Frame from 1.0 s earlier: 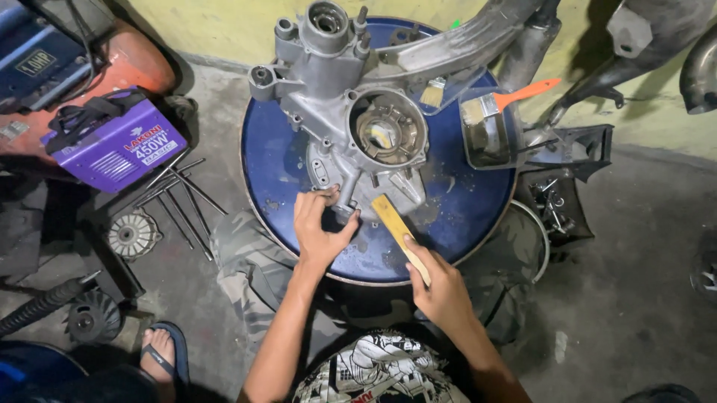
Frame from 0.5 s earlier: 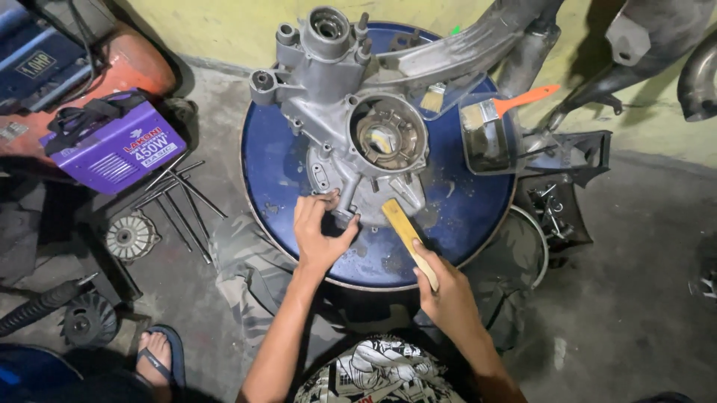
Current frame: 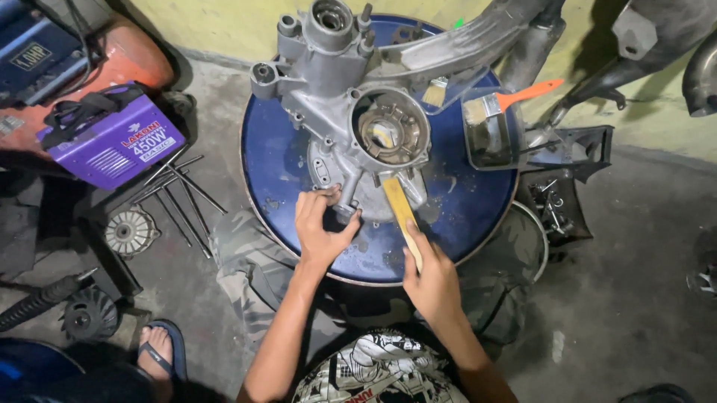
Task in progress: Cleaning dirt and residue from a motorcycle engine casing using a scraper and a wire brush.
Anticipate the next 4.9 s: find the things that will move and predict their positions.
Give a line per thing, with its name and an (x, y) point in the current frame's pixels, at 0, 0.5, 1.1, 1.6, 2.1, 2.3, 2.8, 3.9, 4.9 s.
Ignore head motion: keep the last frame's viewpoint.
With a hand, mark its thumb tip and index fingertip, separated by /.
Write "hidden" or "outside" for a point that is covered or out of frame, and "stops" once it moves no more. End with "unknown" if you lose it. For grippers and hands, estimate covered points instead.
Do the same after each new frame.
wire brush with yellow wooden handle: (404, 219) (400, 213) (415, 230) (414, 233) (415, 237) (410, 222) (409, 216) (416, 231) (435, 233)
right hand: (407, 253)/(407, 224) (405, 249)/(406, 217) (416, 266)/(418, 234) (417, 270)/(419, 236) (419, 273)/(420, 240) (414, 258)/(414, 225) (414, 247)/(412, 218) (419, 263)/(416, 234) (440, 266)/(438, 237)

